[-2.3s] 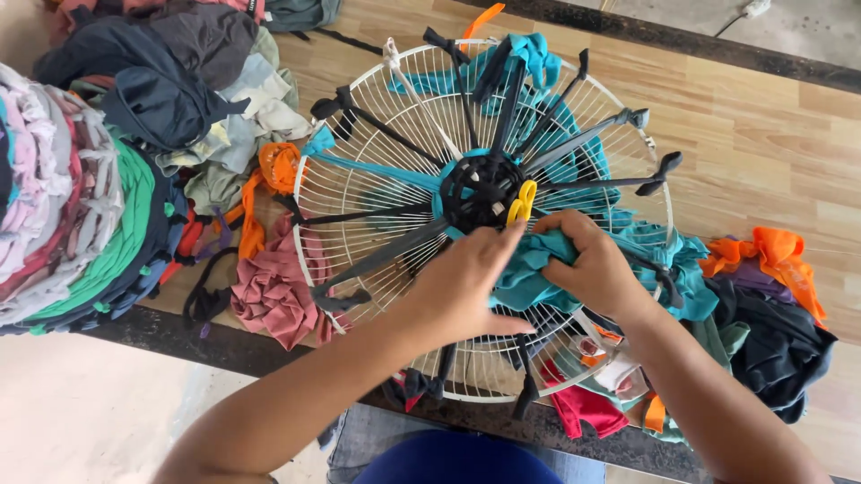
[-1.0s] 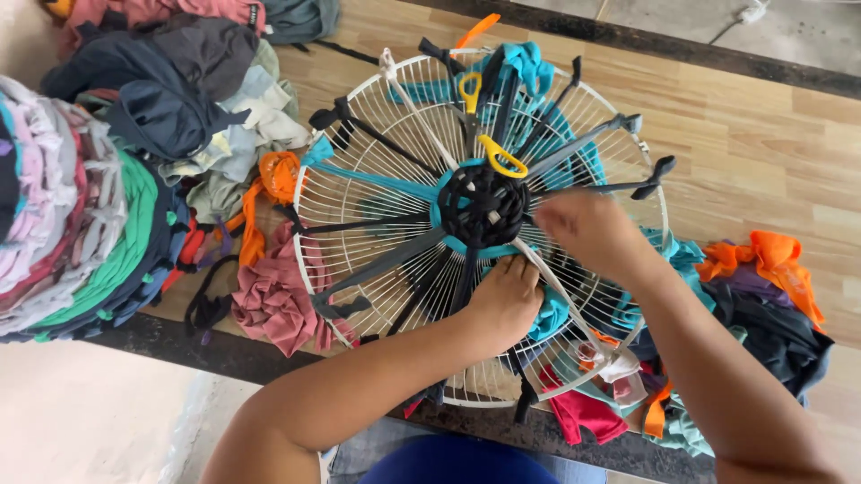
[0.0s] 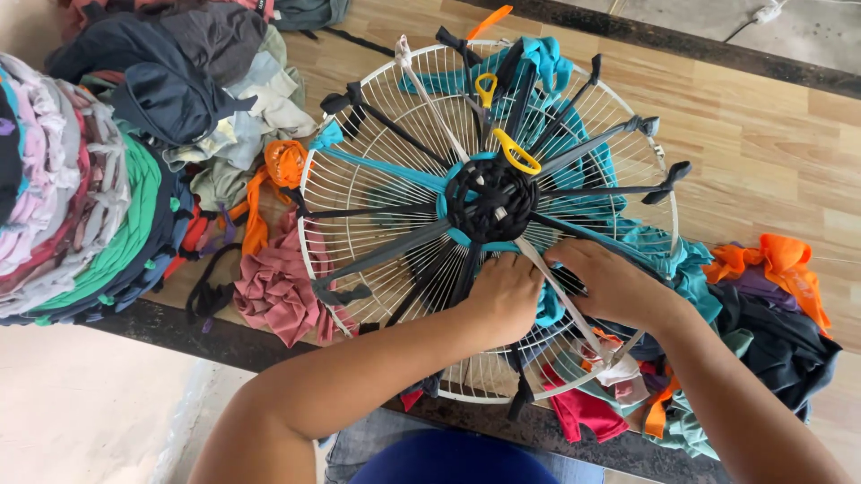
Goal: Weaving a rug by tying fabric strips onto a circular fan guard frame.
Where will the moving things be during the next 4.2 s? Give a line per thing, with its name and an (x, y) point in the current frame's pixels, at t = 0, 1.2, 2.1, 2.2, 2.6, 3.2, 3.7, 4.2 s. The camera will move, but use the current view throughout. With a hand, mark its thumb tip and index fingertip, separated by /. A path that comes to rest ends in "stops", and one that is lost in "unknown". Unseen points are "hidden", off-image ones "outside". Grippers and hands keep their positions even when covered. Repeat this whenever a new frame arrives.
white wire fan guard with tied fabric spokes: (490, 203) (470, 210) (473, 202) (473, 202) (473, 202) (478, 210) stops
teal fabric weaving strip: (548, 302) (550, 264) (519, 277) (543, 276) (539, 275) (530, 290) (537, 301) (530, 301)
left hand: (527, 297)/(536, 266) (450, 300)/(427, 293) (533, 251)/(526, 235) (551, 260)/(540, 231) (529, 275)/(528, 244) (519, 288)/(514, 280) (514, 286)/(510, 267) (517, 327)/(511, 319)
right hand: (566, 300)/(545, 254) (573, 245)/(542, 225) (532, 276)/(523, 230) (542, 265)/(529, 232) (578, 251)/(549, 215) (524, 327)/(521, 243) (565, 310)/(557, 297) (548, 293)/(540, 285)

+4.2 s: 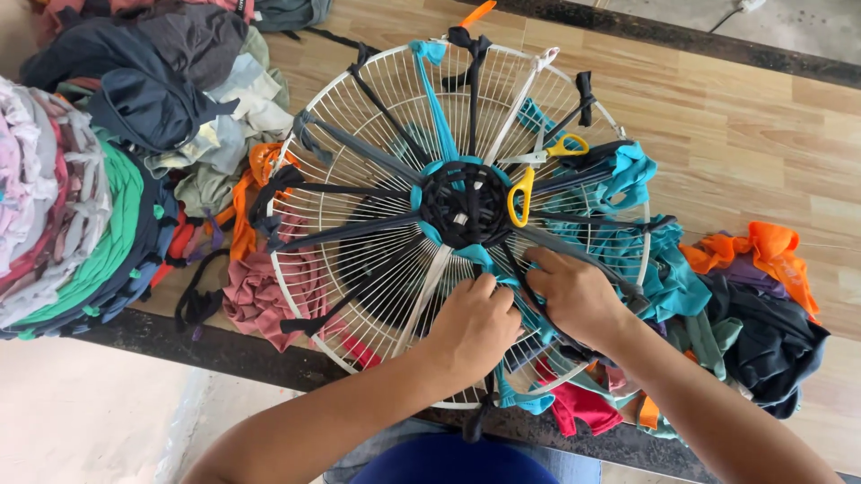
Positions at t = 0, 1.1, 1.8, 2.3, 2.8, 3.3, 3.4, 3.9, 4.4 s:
yellow-handled scissors: (535, 159) (535, 159) (547, 239) (491, 176) (463, 178) stops
teal fabric weaving strip: (521, 298) (533, 272) (542, 294) (524, 309) (522, 309) (550, 314) (553, 315) (502, 329) (488, 313)
left hand: (508, 325)/(502, 317) (424, 281)/(407, 275) (524, 299)/(530, 277) (494, 317)/(492, 303) (494, 313)/(490, 284) (517, 323)/(523, 287) (527, 319)/(536, 287) (455, 344)/(468, 335) (469, 302)/(470, 288)
right hand: (539, 290)/(530, 282) (538, 271)/(530, 266) (549, 247)/(546, 220) (498, 163)/(501, 117) (516, 267)/(510, 260) (514, 270)/(501, 258) (510, 269)/(504, 258) (501, 286)/(521, 280) (481, 345)/(472, 292)

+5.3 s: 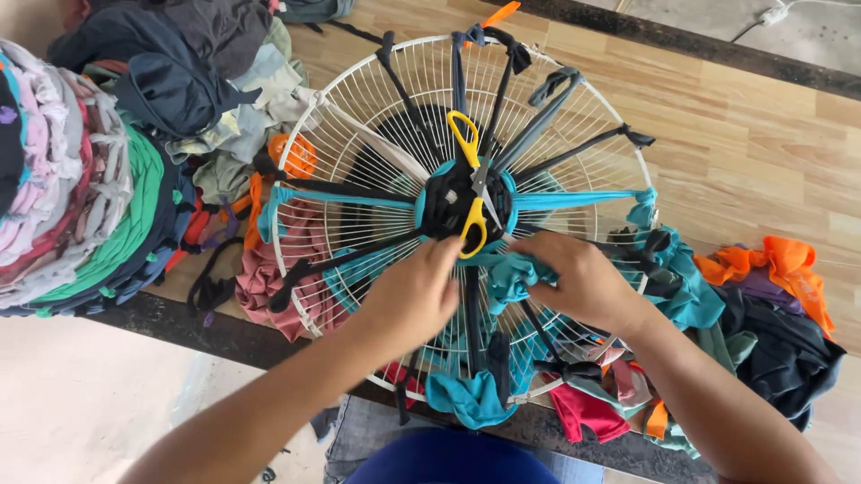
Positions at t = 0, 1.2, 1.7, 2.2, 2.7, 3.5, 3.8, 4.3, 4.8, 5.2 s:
white wire fan guard with tied fabric spokes: (465, 206) (490, 208) (488, 204) (491, 207) (488, 197) (492, 200) (492, 200) (475, 198) (472, 199) (467, 201)
teal fabric weaving strip: (514, 278) (474, 292) (474, 290) (539, 246) (598, 258) (518, 317) (511, 334) (529, 340) (499, 277) (497, 297)
left hand: (455, 286)/(456, 250) (459, 284)/(462, 269) (470, 304)/(484, 256) (465, 307)/(475, 269) (441, 291)/(446, 248) (506, 337)/(522, 293) (492, 343)/(504, 312) (514, 332)/(518, 319) (465, 311)/(469, 298) (494, 298)/(495, 287)
right hand: (531, 289)/(513, 250) (486, 296)/(490, 280) (496, 307)/(493, 283) (548, 258)/(526, 215) (582, 254)/(587, 241) (527, 317)/(511, 282) (522, 281)/(495, 271) (513, 258)/(505, 240) (567, 255)/(548, 234) (501, 314)/(496, 264)

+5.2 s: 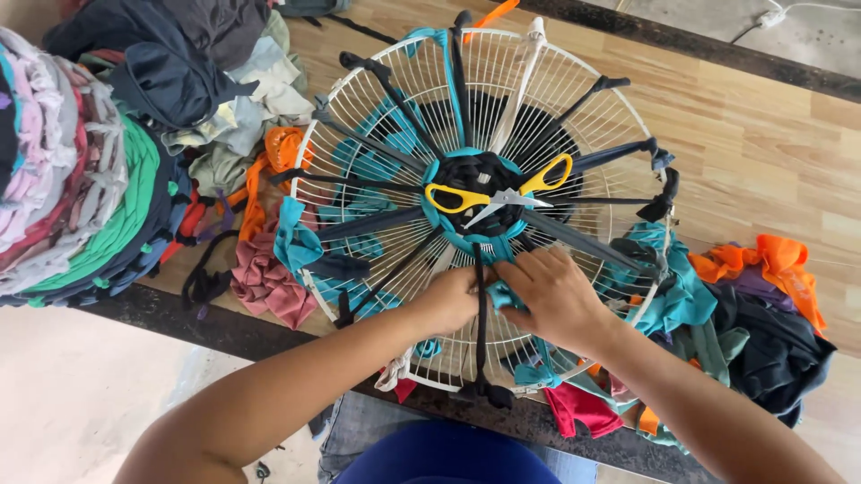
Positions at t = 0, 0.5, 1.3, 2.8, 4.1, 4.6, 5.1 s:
white wire fan guard with tied fabric spokes: (475, 198) (479, 197) (484, 199) (486, 198) (493, 195) stops
teal fabric weaving strip: (502, 294) (539, 278) (540, 288) (535, 316) (584, 282) (609, 237) (583, 281)
left hand: (498, 296)/(499, 284) (466, 301)/(469, 285) (544, 301)/(549, 287) (454, 323)/(477, 305) (569, 289)/(579, 269) (608, 247)/(633, 214) (555, 276)/(573, 251)
right hand: (506, 312)/(502, 261) (552, 250)/(534, 240) (532, 308)/(528, 245) (562, 295)/(547, 279) (584, 244)/(562, 234) (540, 276)/(524, 256) (608, 306)/(587, 263)

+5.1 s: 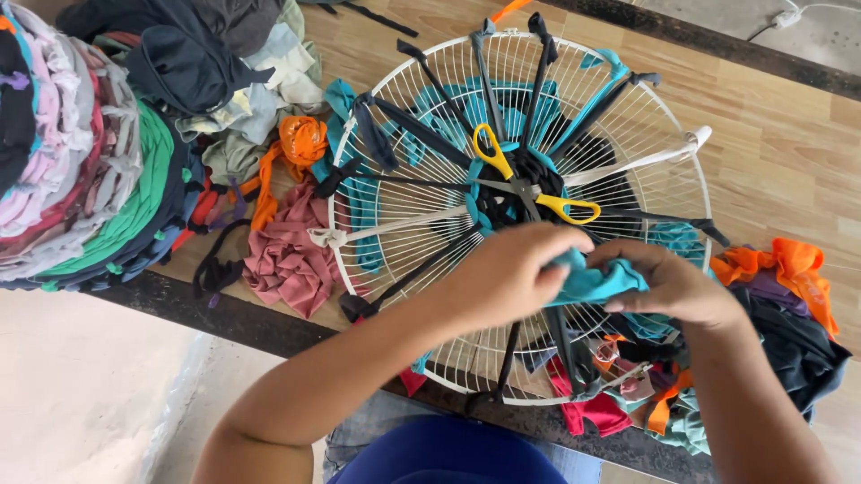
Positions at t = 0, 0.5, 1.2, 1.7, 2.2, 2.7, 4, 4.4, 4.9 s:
teal fabric weaving strip: (595, 280) (587, 265) (583, 257) (601, 240) (581, 246) (673, 221) (600, 203) (636, 220) (659, 207)
left hand: (569, 274)/(589, 249) (603, 249)/(591, 238) (585, 209)/(577, 204) (620, 210)/(616, 197) (613, 218)/(629, 184) (620, 264)/(621, 236) (637, 253)/(662, 225) (592, 292)/(616, 239) (637, 259)/(625, 238)
right hand: (617, 304)/(597, 262) (612, 295)/(601, 230) (711, 199)/(713, 193) (559, 273)/(561, 261) (569, 263)/(572, 244) outside/(833, 177) (594, 270)/(593, 232) (635, 264)/(640, 249) (631, 270)/(625, 231)

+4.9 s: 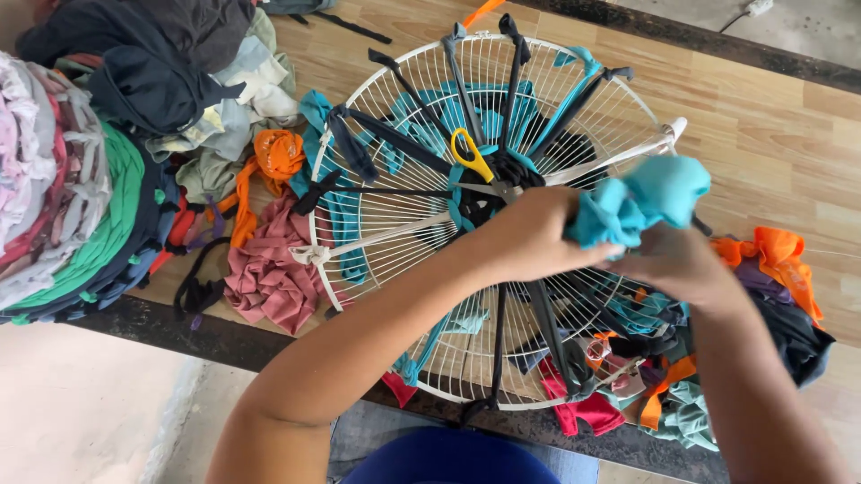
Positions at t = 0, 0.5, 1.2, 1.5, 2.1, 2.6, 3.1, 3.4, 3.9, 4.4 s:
teal fabric weaving strip: (632, 206) (644, 251) (612, 295) (597, 300) (554, 314) (489, 248) (494, 246) (501, 266) (591, 255) (525, 265)
left hand: (612, 260)/(601, 239) (606, 272)/(613, 197) (619, 313)/(626, 259) (584, 311)/(585, 282) (528, 313)/(529, 306) (489, 316)/(492, 271) (535, 280)/(538, 279) (518, 275)/(509, 241) (507, 297)/(509, 272) (517, 288)/(511, 279)
right hand: (610, 269)/(602, 230) (611, 249)/(602, 213) (590, 304)/(546, 277) (568, 283)/(556, 263) (560, 277)/(546, 268) (502, 331)/(511, 249) (509, 338)/(514, 246) (528, 303)/(513, 250) (590, 264)/(572, 243) (536, 279)/(537, 267)

